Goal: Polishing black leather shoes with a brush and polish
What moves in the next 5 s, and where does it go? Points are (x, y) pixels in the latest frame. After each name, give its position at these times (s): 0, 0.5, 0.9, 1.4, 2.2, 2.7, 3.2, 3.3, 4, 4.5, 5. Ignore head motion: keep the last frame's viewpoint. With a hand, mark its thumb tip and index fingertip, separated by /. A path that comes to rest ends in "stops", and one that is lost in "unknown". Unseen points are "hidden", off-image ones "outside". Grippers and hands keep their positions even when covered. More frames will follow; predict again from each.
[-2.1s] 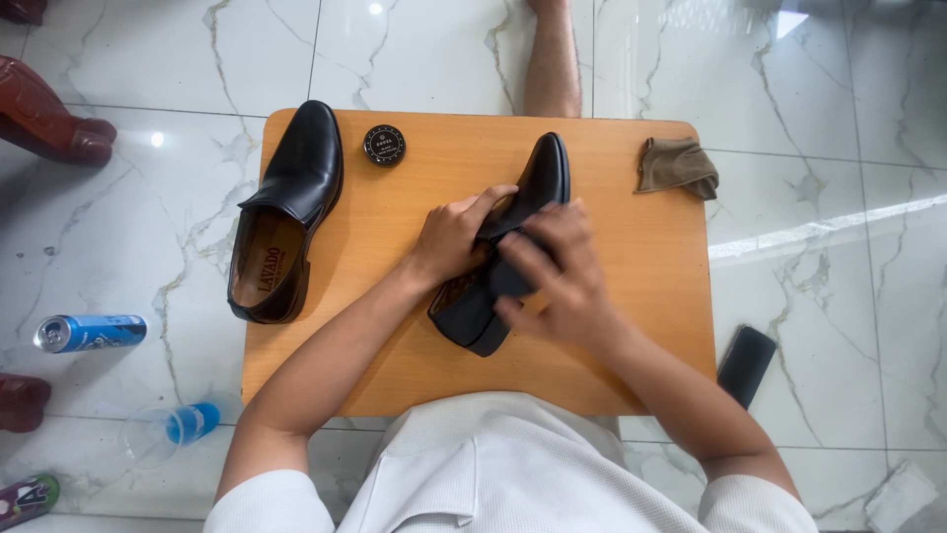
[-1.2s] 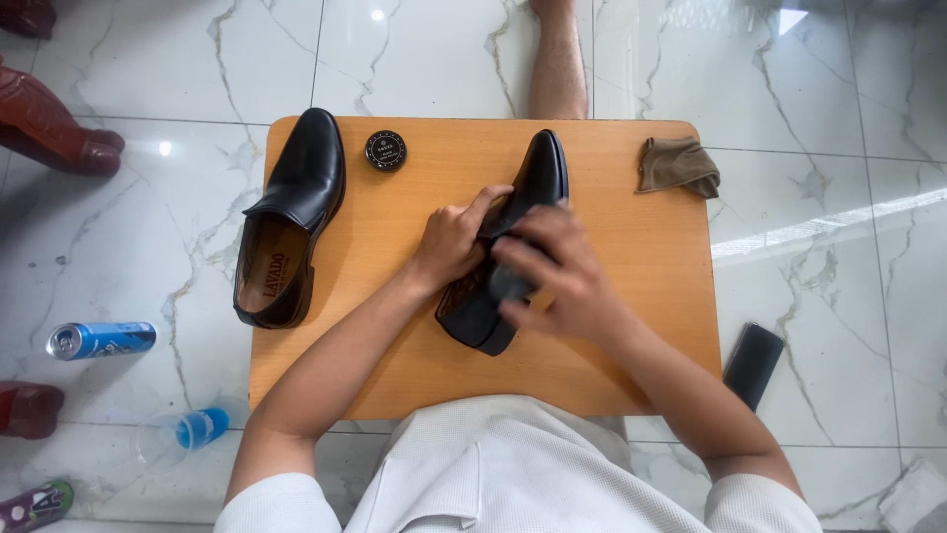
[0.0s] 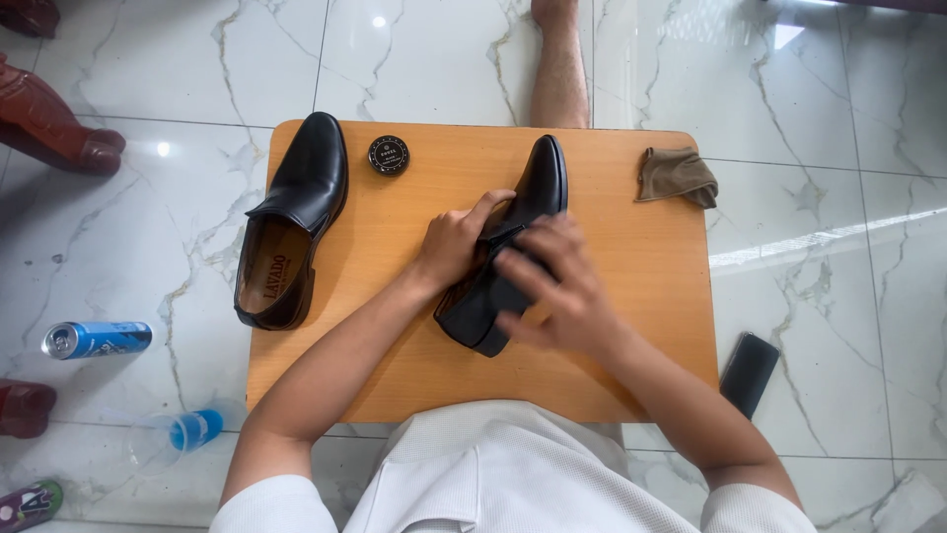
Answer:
black leather loafer: (500, 249) (503, 248) (515, 251) (510, 258) (502, 294) (501, 300) (506, 312) (507, 311) (510, 317) (510, 316) (502, 311)
black oval shoe brush: (521, 275) (497, 296) (579, 217) (565, 222) (542, 227) (546, 213) (543, 235) (549, 207) (552, 228) (550, 215) (548, 212)
left hand: (489, 236)/(507, 196) (487, 236)/(509, 199) (489, 232)/(512, 195) (498, 208)/(496, 178) (492, 233)/(511, 194) (498, 246)/(516, 182) (510, 261)/(529, 188) (510, 262)/(528, 186) (513, 267)/(531, 191) (514, 264)/(530, 185) (496, 251)/(521, 189)
right hand: (494, 317)/(496, 259) (477, 345)/(464, 293) (556, 232)/(574, 186) (542, 232)/(553, 192) (537, 252)/(551, 192) (544, 237)/(557, 180) (533, 272)/(552, 193) (543, 236)/(560, 174) (541, 271)/(561, 192) (550, 251)/(561, 183) (541, 236)/(560, 181)

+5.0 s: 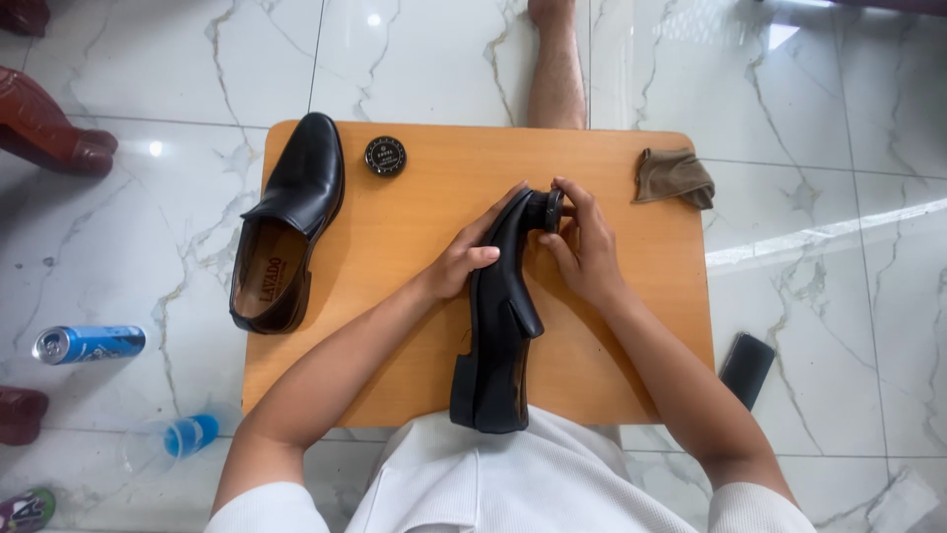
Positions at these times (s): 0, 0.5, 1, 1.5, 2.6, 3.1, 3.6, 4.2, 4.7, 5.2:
black leather loafer: (499, 309) (483, 295) (480, 279) (479, 278) (480, 279) (480, 283) (479, 285) (477, 291) (478, 297) (482, 304)
black oval shoe brush: (546, 210) (530, 237) (529, 235) (531, 225) (521, 265) (530, 247) (523, 268) (515, 281) (533, 241) (523, 278)
left hand: (493, 250)/(519, 186) (473, 220)/(498, 216) (469, 196)/(487, 211) (462, 200)/(489, 192) (469, 187)/(504, 180) (465, 188)/(500, 186) (469, 205)/(492, 187) (477, 213)/(503, 185) (479, 217)/(511, 190) (488, 226)/(515, 194)
right hand: (539, 234)/(559, 179) (517, 266)/(534, 195) (519, 272)/(540, 199) (529, 246)/(545, 195) (512, 303)/(520, 223) (519, 275)/(536, 208) (515, 307)/(524, 219) (508, 335)/(519, 237) (517, 279)/(545, 200) (516, 326)/(529, 229)

